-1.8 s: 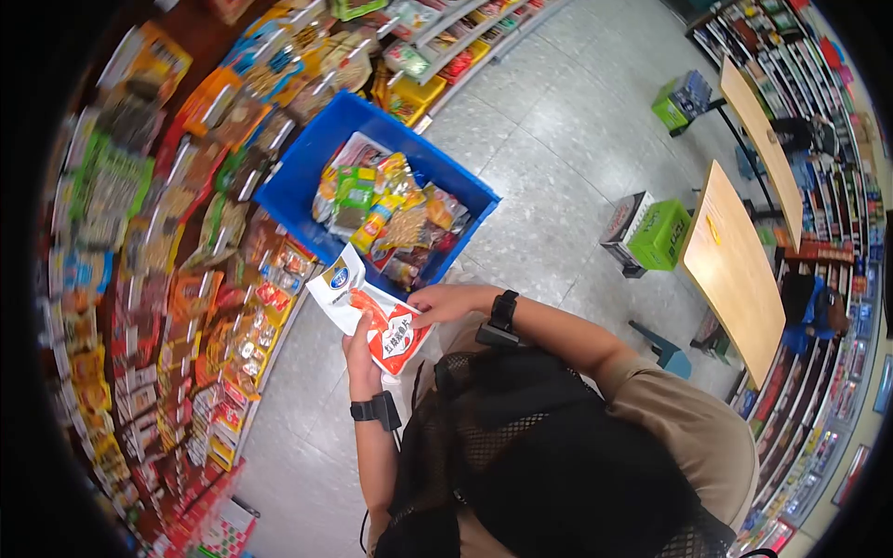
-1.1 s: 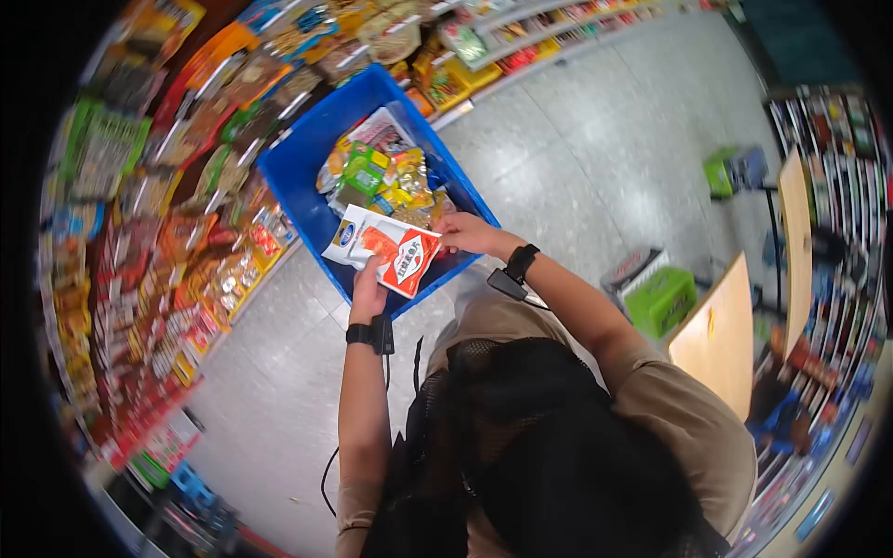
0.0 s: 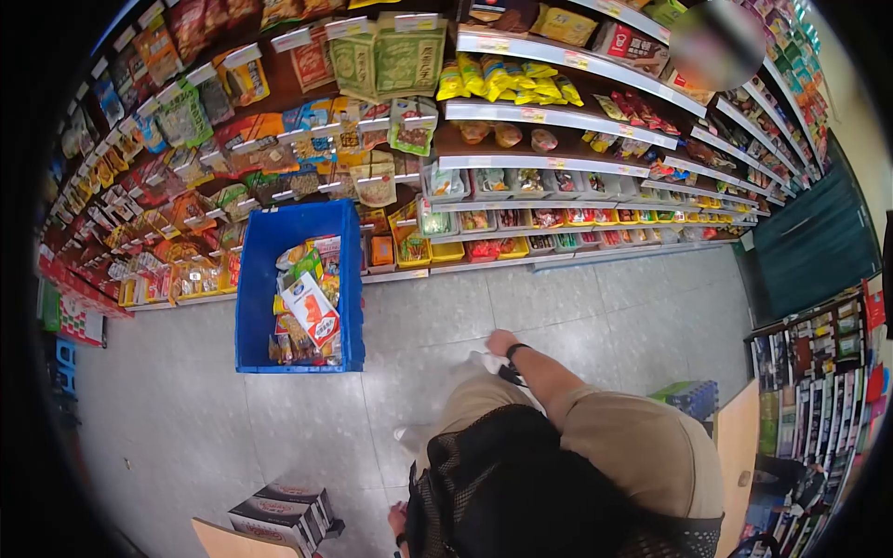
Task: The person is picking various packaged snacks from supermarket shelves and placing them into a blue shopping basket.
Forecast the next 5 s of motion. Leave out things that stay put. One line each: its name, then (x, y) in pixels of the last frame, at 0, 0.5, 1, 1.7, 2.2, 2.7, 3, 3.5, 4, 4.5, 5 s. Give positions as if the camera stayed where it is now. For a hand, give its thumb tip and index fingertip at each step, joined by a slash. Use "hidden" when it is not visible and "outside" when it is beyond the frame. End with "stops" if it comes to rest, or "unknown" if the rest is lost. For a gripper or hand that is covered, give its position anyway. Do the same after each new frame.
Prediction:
purple jelly drink pouch: hidden hidden (627, 148) (627, 148) (627, 148) (627, 148) (627, 148) (630, 162) (633, 178) (597, 253) (544, 339)
left hand: (395, 500)/(399, 500) (478, 463)/(480, 459) (555, 453)/(565, 451) (647, 408)/(645, 407) (627, 385)/(623, 381) (620, 375)/(618, 372) (617, 308)/(614, 309) (639, 158)/(631, 151) (641, 184)/(634, 184) (607, 263)/(596, 265) (559, 368)/(552, 372)
right hand: (487, 345)/(491, 344) (542, 294)/(541, 294) (583, 289)/(585, 292) (651, 254)/(648, 252) (663, 242)/(659, 240) (668, 191)/(665, 189) (645, 161)/(646, 151) (639, 150)/(636, 150) (643, 175)/(638, 179) (606, 233)/(601, 238) (552, 314)/(544, 317)

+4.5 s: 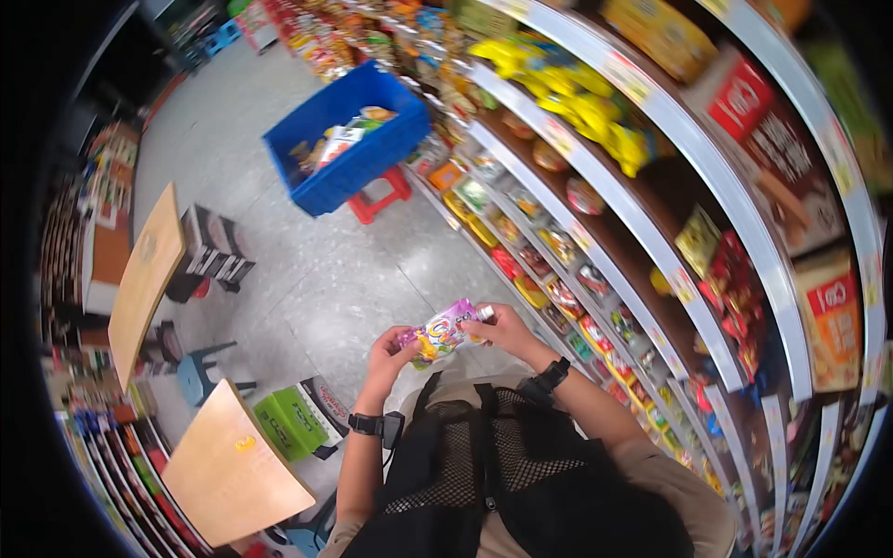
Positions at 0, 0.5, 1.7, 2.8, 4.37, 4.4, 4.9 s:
purple jelly drink pouch: (442, 332) (314, 307) (303, 153) hidden hidden hidden hidden
left hand: (420, 345)/(419, 334) (289, 331)/(287, 327) (270, 149)/(279, 154) (206, 212)/(210, 215) (223, 109)/(225, 111) (226, 105)/(228, 107) (234, 72)/(237, 74)
right hand: (468, 329)/(466, 328) (323, 297)/(329, 295) (314, 145)/(317, 140) (270, 147)/(275, 149) (288, 72)/(289, 75) (288, 70)/(289, 73) (277, 42)/(278, 44)

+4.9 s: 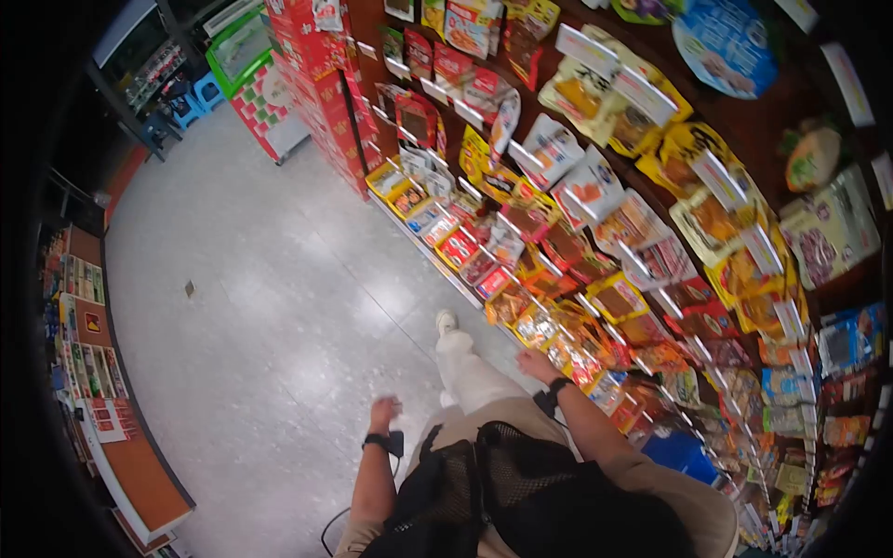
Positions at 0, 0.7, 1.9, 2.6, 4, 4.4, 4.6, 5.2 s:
squid snack bag with yellow cat: hidden (467, 25) (481, 42) (411, 68) (420, 407) (488, 443) (519, 485) outside
left hand: (390, 399)/(397, 399) (310, 263)/(314, 264) (438, 23)/(447, 17) (389, 49)/(396, 50) (449, 473)/(447, 445) (543, 535)/(531, 513) (574, 557)/(560, 541) outside
right hand: (518, 357)/(519, 362) (464, 235)/(465, 244) (446, 28)/(465, 28) (446, 53)/(444, 57) (496, 491)/(487, 462) (609, 525)/(603, 517) (639, 545)/(632, 541) outside

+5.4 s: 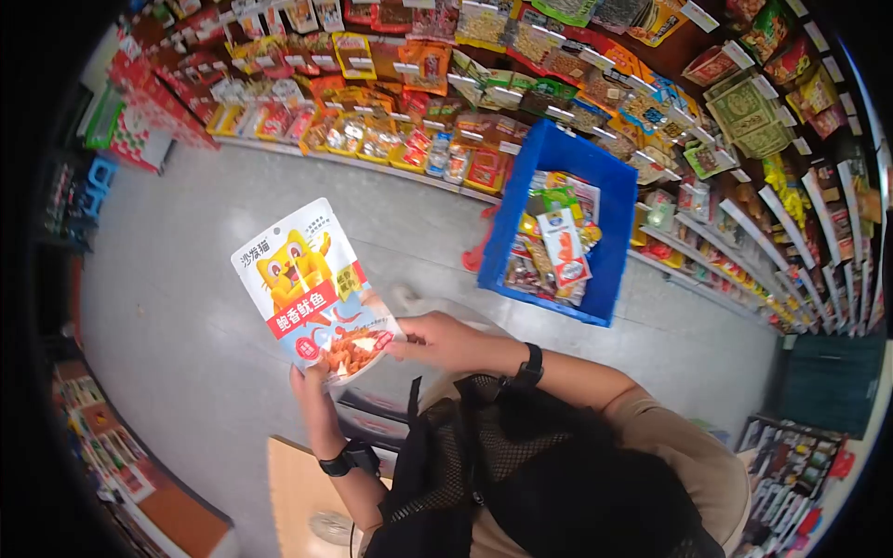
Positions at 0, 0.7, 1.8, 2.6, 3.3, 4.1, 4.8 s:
squid snack bag with yellow cat: (317, 293) (540, 322) (538, 264) stops
green and white snack packet: hidden hidden hidden hidden hidden (776, 270) (764, 311)
left hand: (318, 360)/(315, 340) (569, 360)/(559, 348) (585, 408)/(583, 406) (642, 426)/(641, 426) (743, 280)/(740, 280) (778, 274)/(776, 274) (771, 321)/(767, 319)
right hand: (394, 352)/(391, 348) (598, 328)/(595, 334) (651, 282)/(649, 287) (727, 311)/(725, 312) (772, 276)/(773, 271) (786, 291)/(784, 286) (778, 307)/(772, 306)

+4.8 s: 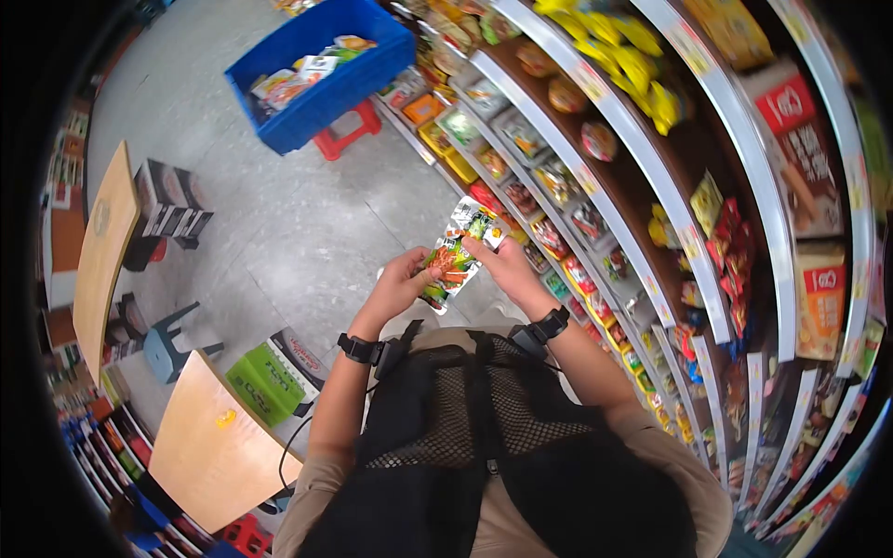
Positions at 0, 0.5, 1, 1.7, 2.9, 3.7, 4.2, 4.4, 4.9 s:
green and white snack packet: (458, 252) (309, 211) (292, 129) (322, 21) stops
pink jelly drink pouch: hidden hidden hidden hidden hidden hidden (687, 311) (683, 322) (564, 255)
left hand: (440, 269)/(442, 265) (275, 227)/(278, 234) (256, 126)/(262, 135) (279, 63)/(278, 66) (267, 326)/(272, 327) (352, 276)/(356, 277) (669, 310)/(667, 306) (672, 314)/(669, 311) (545, 263)/(542, 265)
right hand: (469, 243)/(462, 236) (290, 170)/(295, 169) (305, 96)/(306, 101) (401, 64)/(401, 68) (171, 348)/(166, 340) (678, 311)/(684, 309) (690, 314)/(689, 310) (686, 326)/(675, 327) (575, 263)/(564, 264)

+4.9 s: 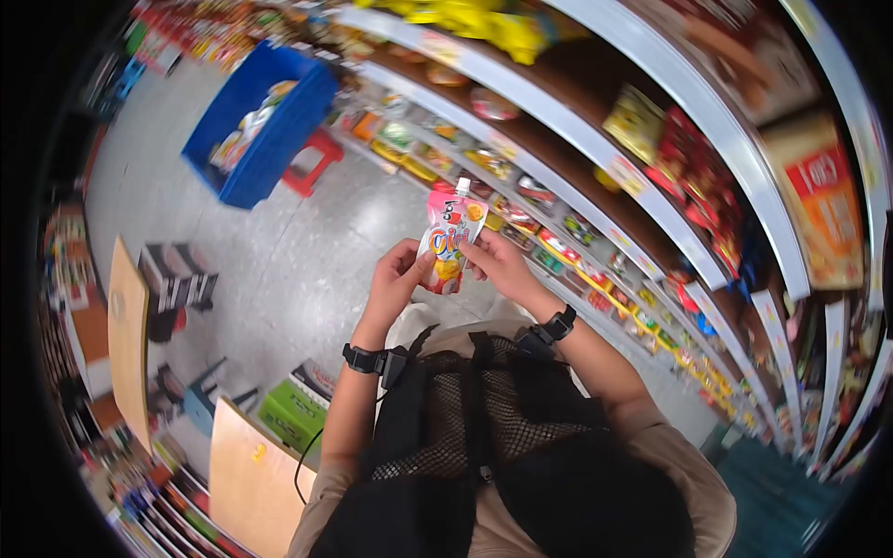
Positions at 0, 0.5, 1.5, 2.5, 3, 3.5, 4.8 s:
pink jelly drink pouch: (452, 239) (239, 266) (245, 103) hidden hidden hidden hidden
left hand: (430, 253)/(433, 255) (238, 290)/(250, 276) (234, 126)/(234, 128) (163, 310)/(167, 311) (140, 209)/(144, 209) (134, 213)/(136, 215) (132, 99)/(134, 99)
right hand: (464, 244)/(460, 247) (242, 266)/(246, 266) (242, 114)/(248, 118) (229, 167)/(238, 158) (223, 124)/(230, 123) (165, 115)/(167, 117) (170, 45)/(171, 46)

